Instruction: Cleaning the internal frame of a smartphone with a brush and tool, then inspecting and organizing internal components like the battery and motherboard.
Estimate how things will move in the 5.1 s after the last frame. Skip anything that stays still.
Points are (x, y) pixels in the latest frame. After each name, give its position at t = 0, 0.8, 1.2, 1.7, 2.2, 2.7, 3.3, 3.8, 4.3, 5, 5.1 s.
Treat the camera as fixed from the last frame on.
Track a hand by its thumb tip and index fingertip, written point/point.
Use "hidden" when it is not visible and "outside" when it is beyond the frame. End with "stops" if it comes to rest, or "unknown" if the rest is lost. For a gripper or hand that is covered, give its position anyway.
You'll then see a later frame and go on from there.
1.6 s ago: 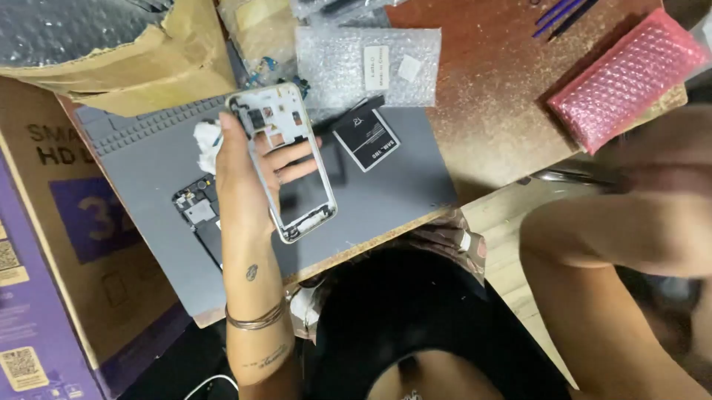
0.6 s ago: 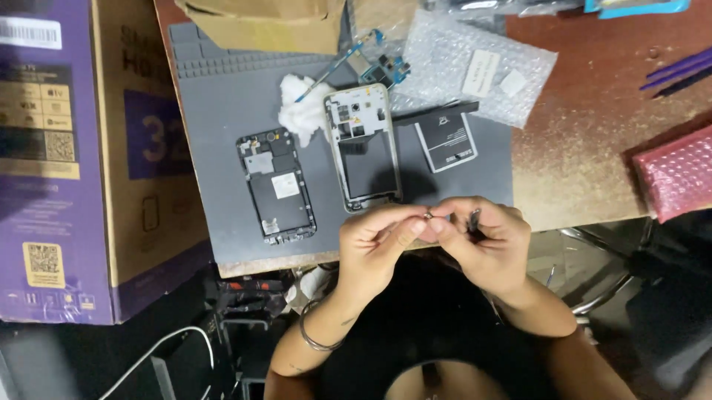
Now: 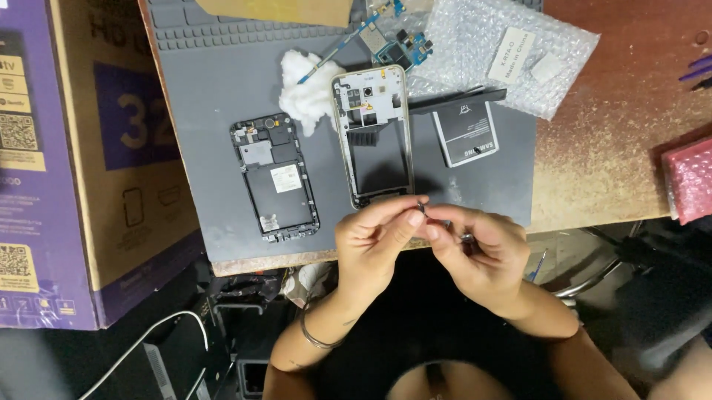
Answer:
metal tweezers: (468, 239) (532, 278) (531, 294) (536, 291) (533, 296) (529, 291) (530, 298) (530, 296) (527, 298) stops
tiny metal phone part: (422, 208) (426, 262) (426, 260) (432, 261) stops
left hand: (418, 214)/(418, 199) (420, 265)/(431, 263) (421, 259)/(432, 259) (426, 261)/(438, 261) (426, 261)/(439, 260) (427, 263)/(441, 264) (426, 263)/(436, 265) (427, 264)/(437, 267) stops
right hand: (427, 227)/(430, 207) (513, 288)/(498, 274) (527, 309)/(493, 283) (522, 296)/(493, 279) (523, 309)/(496, 289) (528, 305)/(496, 279) (524, 317)/(491, 285) (532, 316)/(499, 284) (527, 319)/(495, 288) (527, 320)/(493, 292) (527, 319)/(495, 293)

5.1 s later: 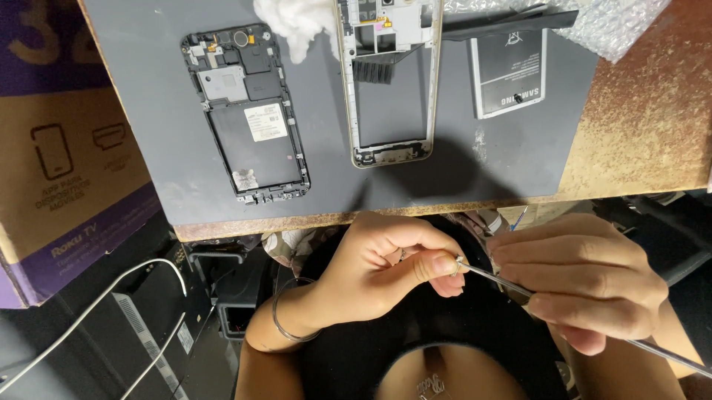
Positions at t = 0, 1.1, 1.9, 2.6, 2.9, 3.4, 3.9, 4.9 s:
metal tweezers: (584, 318) (574, 329) (566, 322) (499, 81) (499, 99) stops
black cleaning brush: (467, 31) (467, 31) (467, 31) (467, 31) (465, 37) (541, 234) (525, 218) (527, 257)
tiny metal phone part: (459, 262) (456, 254) (451, 252) (426, 225) (404, 189) (425, 219) (426, 225) (427, 234)
left hand: (453, 264)/(462, 267) (450, 257)/(458, 255) (447, 257)/(457, 253) (419, 233)/(435, 229) (398, 192)/(414, 190) (418, 220)/(430, 219) (435, 229)/(431, 235) (421, 233)/(422, 237)
right hand: (590, 348)/(535, 299) (569, 360)/(522, 299) (565, 353)/(518, 299) (487, 115)/(511, 84) (459, 36)/(479, 19) (554, 201)/(523, 173) (536, 197)/(562, 198) (535, 195)/(567, 228)

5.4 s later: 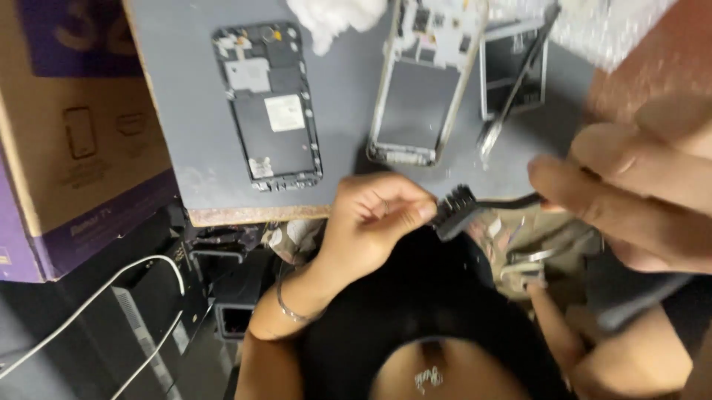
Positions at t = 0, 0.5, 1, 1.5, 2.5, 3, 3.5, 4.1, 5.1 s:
black cleaning brush: (536, 200) (542, 223) (568, 212) (503, 248) (498, 239) (639, 220) (514, 264) (496, 253) (507, 231)
tiny metal phone part: (435, 208) (428, 206) (431, 200) (448, 200) (468, 215) (445, 213) (457, 215) hidden (419, 209)
left hand: (439, 211)/(436, 219) (423, 207)/(427, 211) (432, 203)/(438, 203) (442, 208)/(447, 206) (457, 215)/(463, 211) (438, 214)/(455, 209) (454, 216)/(467, 206) (440, 217)/(451, 223) (421, 215)/(429, 202)
right hand: (524, 180)/(567, 229) (583, 236)/(574, 182) (576, 290)/(547, 219) (528, 295)/(532, 225) (548, 272)/(531, 230) (612, 189)/(604, 149) (456, 229)/(454, 199) (440, 222)/(440, 192) (496, 244)/(524, 201)

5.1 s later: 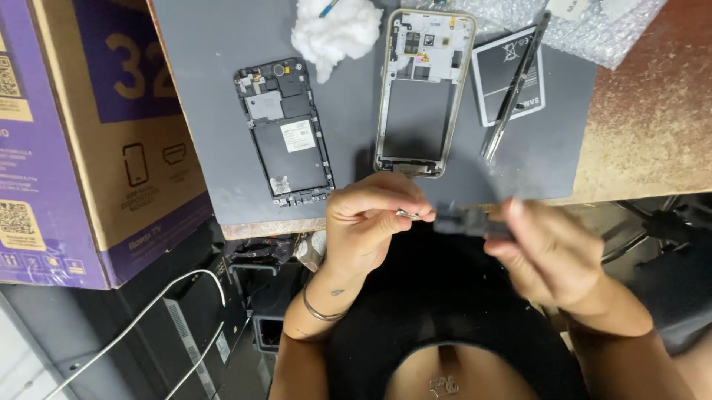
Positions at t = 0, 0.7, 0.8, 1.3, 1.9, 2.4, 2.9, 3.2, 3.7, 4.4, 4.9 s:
metal tweezers: (516, 87) (516, 87) (516, 87) (516, 87) (516, 87) (516, 87) (516, 87) (516, 87) (516, 87) (550, 114) (545, 347)
black cleaning brush: (501, 230) (466, 242) (482, 242) (479, 230) (474, 223) (486, 226) (528, 252) (488, 233) (591, 65) (596, 61) (596, 61)
tiny metal phone part: (408, 214) (406, 227) (407, 222) (411, 226) (415, 230) (419, 234) (412, 250) (377, 259) (399, 260) (394, 265) (417, 292)
left hand: (411, 220)/(418, 207) (396, 219)/(416, 220) (407, 223)/(415, 218) (414, 228)/(416, 219) (415, 206)/(422, 208) (409, 226)/(414, 224) (412, 246)/(418, 246) (372, 244)/(382, 242) (411, 256)/(409, 252) (409, 264)/(406, 258) (425, 303)/(420, 281)
right hand: (494, 243)/(512, 200) (493, 247)/(458, 247) (507, 250)/(482, 248) (502, 233)/(479, 235) (508, 236)/(470, 233) (516, 231)/(469, 228) (523, 256)/(511, 247) (519, 238)/(471, 232) (569, 86)/(572, 68) (551, 123)/(563, 151) (524, 358)/(549, 349)

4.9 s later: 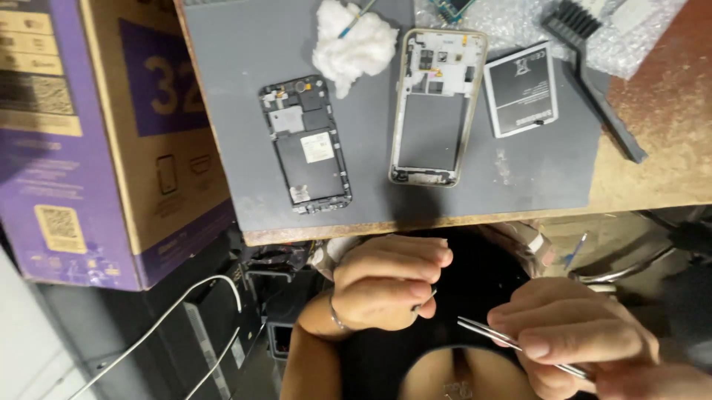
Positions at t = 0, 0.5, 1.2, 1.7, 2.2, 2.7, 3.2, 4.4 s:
metal tweezers: (545, 353) (507, 354) (515, 356) (515, 364) (523, 370) (531, 370) (527, 365) (535, 365)
tiny metal phone part: (424, 300) (421, 321) (425, 321) (424, 324) (429, 321) (430, 317) (431, 314) (432, 311)
left hand: (431, 311)/(427, 289) (430, 326)/(416, 312) (433, 328)/(421, 315) (429, 324)/(421, 308) (425, 319)/(428, 292) (433, 319)/(430, 299) (435, 313)/(429, 291) (435, 311)/(430, 289)
right hand: (527, 365)/(551, 356) (553, 381)/(559, 378) (568, 389)/(563, 374) (536, 384)/(562, 387) (557, 391)/(563, 390) (569, 397)/(567, 382) (533, 380)/(562, 376) (519, 372)/(567, 378)

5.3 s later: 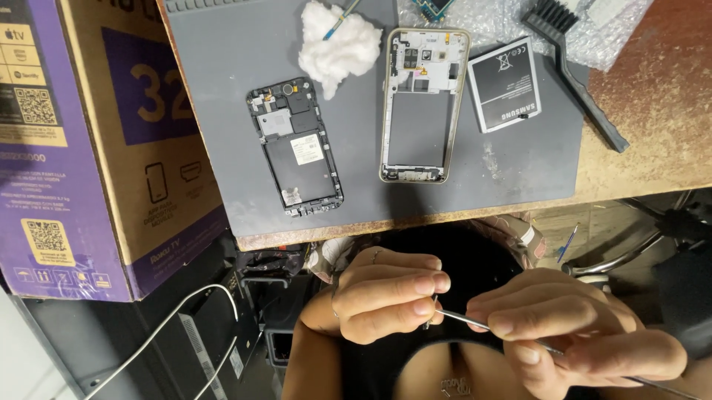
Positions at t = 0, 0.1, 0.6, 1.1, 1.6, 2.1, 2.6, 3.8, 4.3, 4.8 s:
metal tweezers: (551, 351) (551, 352) (553, 353) (554, 352) (556, 333) (472, 126) stops
black cleaning brush: (572, 82) (572, 82) (572, 82) (572, 82) (572, 82) (572, 80) (490, 247) (515, 272) (555, 288) (535, 263)
tiny metal phone part: (431, 312) (431, 312) (432, 311) (432, 309) (433, 313) (402, 250) (401, 253) (410, 256) (415, 258) (398, 249)
left hand: (436, 313)/(430, 301) (438, 313)/(431, 301) (434, 311)/(430, 288) (432, 309)/(429, 287) (438, 311)/(428, 298) (416, 242)/(416, 244) (407, 251)/(401, 252) (417, 253)/(418, 249) (410, 261)/(421, 249) (397, 254)/(402, 243)
right hand: (563, 373)/(566, 353) outside/(568, 354) (526, 354)/(568, 349) (520, 343)/(572, 348) (532, 327)/(589, 334) (555, 104)/(586, 71) (517, 253)/(501, 224) (527, 273)/(508, 244) (563, 289)/(531, 260) (547, 269)/(525, 239)

